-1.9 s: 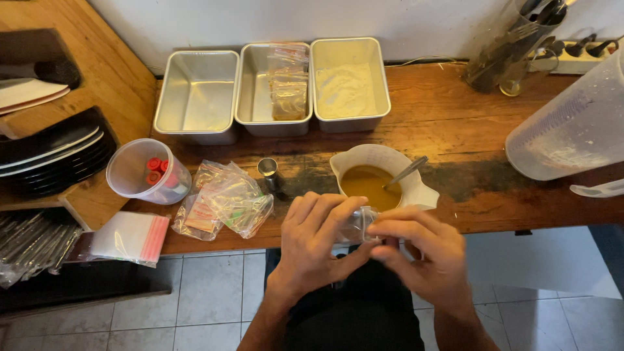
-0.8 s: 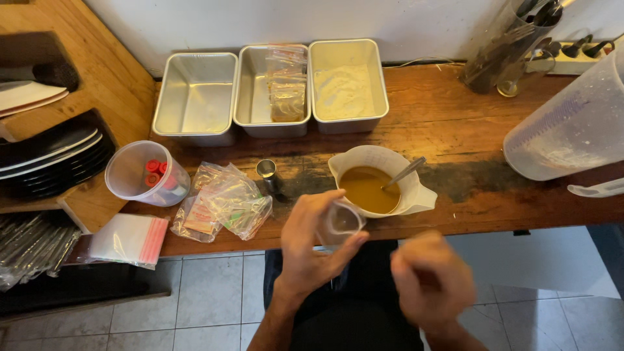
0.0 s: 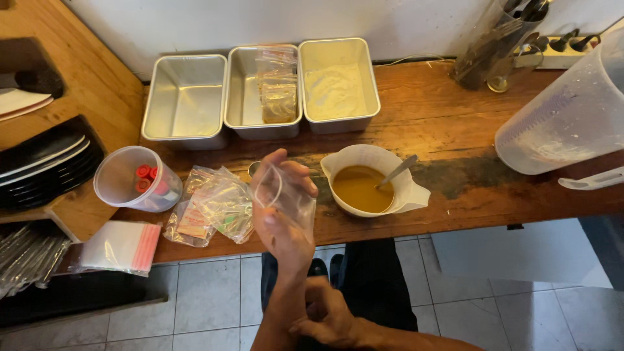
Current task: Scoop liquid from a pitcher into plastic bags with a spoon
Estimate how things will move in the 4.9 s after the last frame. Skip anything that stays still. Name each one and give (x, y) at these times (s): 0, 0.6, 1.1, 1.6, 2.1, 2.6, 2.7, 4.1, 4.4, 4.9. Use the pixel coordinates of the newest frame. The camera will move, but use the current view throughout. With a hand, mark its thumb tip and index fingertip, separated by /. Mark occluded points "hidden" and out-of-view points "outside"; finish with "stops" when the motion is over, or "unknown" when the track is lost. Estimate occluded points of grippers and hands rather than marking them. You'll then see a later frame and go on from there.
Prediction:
small clear zip bag: (287, 203) (334, 231) (339, 236) (341, 237) (340, 239) (336, 230) (334, 229) (330, 213) (341, 204) (338, 201)
metal spoon: (394, 173) (394, 173) (394, 173) (394, 173) (394, 173) (394, 173) (394, 173) (398, 169) (413, 161) (415, 159)
left hand: (268, 216)/(281, 156) (361, 250)/(341, 200) (359, 244)/(351, 211) (357, 239)/(351, 218) (363, 250)/(352, 214) (359, 249)/(344, 203) (354, 247)/(340, 202) (355, 223)/(337, 184) (368, 212)/(346, 175) (364, 206)/(342, 173)
right hand: (293, 329)/(296, 294) (375, 262)/(382, 250) (364, 244)/(342, 232) (360, 250)/(344, 229) (363, 251)/(353, 250) (406, 175)/(416, 153) (407, 166)/(418, 141) (440, 148)/(427, 152) (461, 137)/(447, 144) (467, 128)/(455, 135)

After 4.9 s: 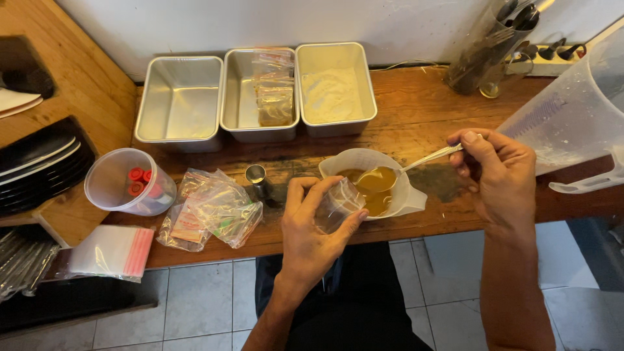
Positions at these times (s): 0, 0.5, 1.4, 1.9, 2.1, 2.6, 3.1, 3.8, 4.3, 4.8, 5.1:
small clear zip bag: (337, 206) (337, 206) (329, 208) (332, 208) (332, 208) (331, 208) (333, 210) (335, 209) (330, 210) (328, 209) (323, 208)
metal spoon: (413, 165) (392, 171) (420, 170) (389, 170) (390, 172) (391, 177) (407, 170) (405, 168) (382, 180) (388, 187) (397, 165)
left hand: (363, 211)/(341, 178) (364, 213)/(342, 179) (358, 213)/(334, 179) (359, 213)/(332, 178) (360, 214)/(333, 177) (359, 214)/(333, 178) (360, 216)/(336, 182) (362, 215)/(336, 181) (357, 215)/(333, 182) (357, 213)/(333, 181) (351, 212)/(326, 180)
right hand: (464, 135)/(453, 141) (430, 141)/(417, 150) (480, 152)/(464, 154) (419, 152)/(409, 152) (413, 152)/(404, 153) (424, 154)/(412, 156) (453, 146)/(442, 151) (456, 134)/(442, 142) (417, 160)/(406, 160) (445, 177)/(429, 178) (440, 149)/(428, 149)

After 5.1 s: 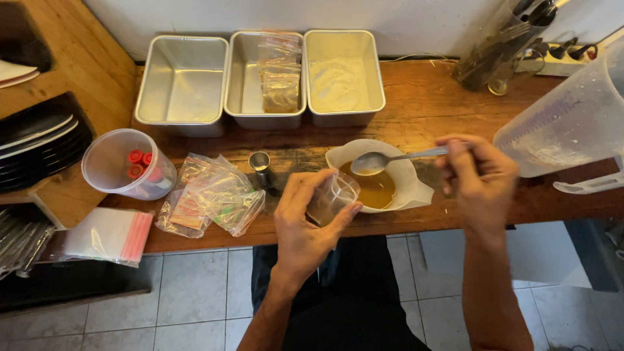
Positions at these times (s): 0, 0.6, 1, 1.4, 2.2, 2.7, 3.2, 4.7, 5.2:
metal spoon: (408, 157) (391, 171) (405, 167) (418, 161) (399, 163) (395, 177) (413, 159) (402, 168) (420, 160)
right hand: (452, 142)/(439, 142) (423, 146)/(414, 148) (447, 143)/(435, 145) (466, 137)/(454, 143) (443, 131)/(430, 138) (441, 169)/(423, 172) (467, 140)/(452, 143) (446, 143)/(434, 146) (470, 131)/(458, 135)

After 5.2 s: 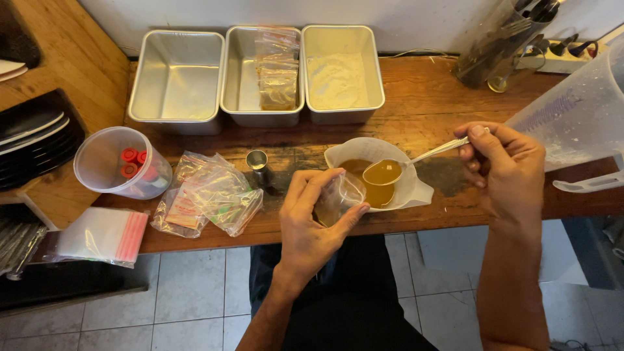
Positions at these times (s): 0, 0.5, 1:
metal spoon: (420, 158) (417, 157) (398, 172)
right hand: (472, 129)/(459, 133) (473, 121)/(459, 127) (437, 150)/(425, 151)

